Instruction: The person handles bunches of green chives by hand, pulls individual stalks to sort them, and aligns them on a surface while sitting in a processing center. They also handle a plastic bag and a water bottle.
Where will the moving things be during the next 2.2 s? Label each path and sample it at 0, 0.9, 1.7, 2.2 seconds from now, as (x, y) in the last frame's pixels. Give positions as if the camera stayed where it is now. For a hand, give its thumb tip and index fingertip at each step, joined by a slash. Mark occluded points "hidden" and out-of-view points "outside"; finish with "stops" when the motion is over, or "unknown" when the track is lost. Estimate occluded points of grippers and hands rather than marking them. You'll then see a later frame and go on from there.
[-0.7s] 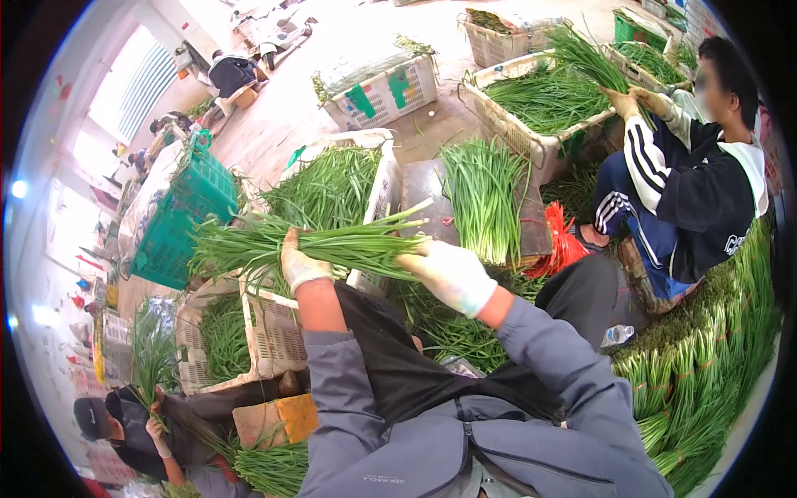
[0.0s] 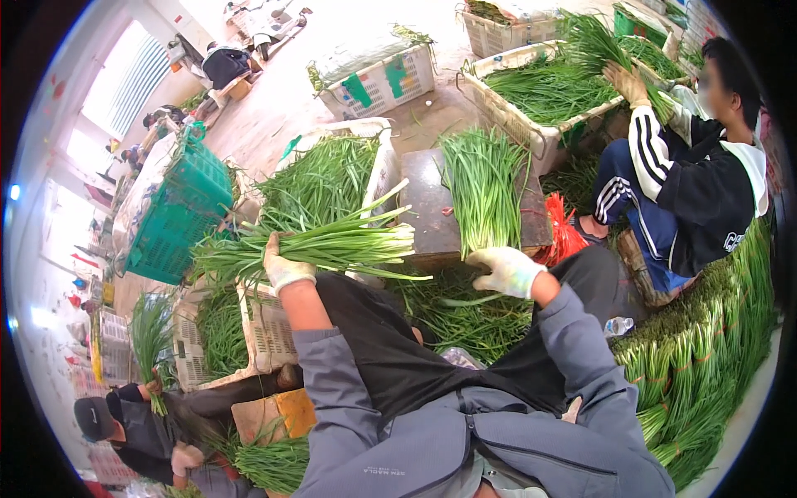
bunch of green chives: (309, 248) (298, 264) (300, 272) (277, 286)
left hand: (268, 236)/(279, 235) (263, 249)/(264, 235) (261, 257)/(263, 238) (258, 281)/(258, 257)
right hand: (471, 275)/(466, 260) (472, 276)/(471, 265) (479, 260)/(476, 246) (367, 340)/(361, 273)

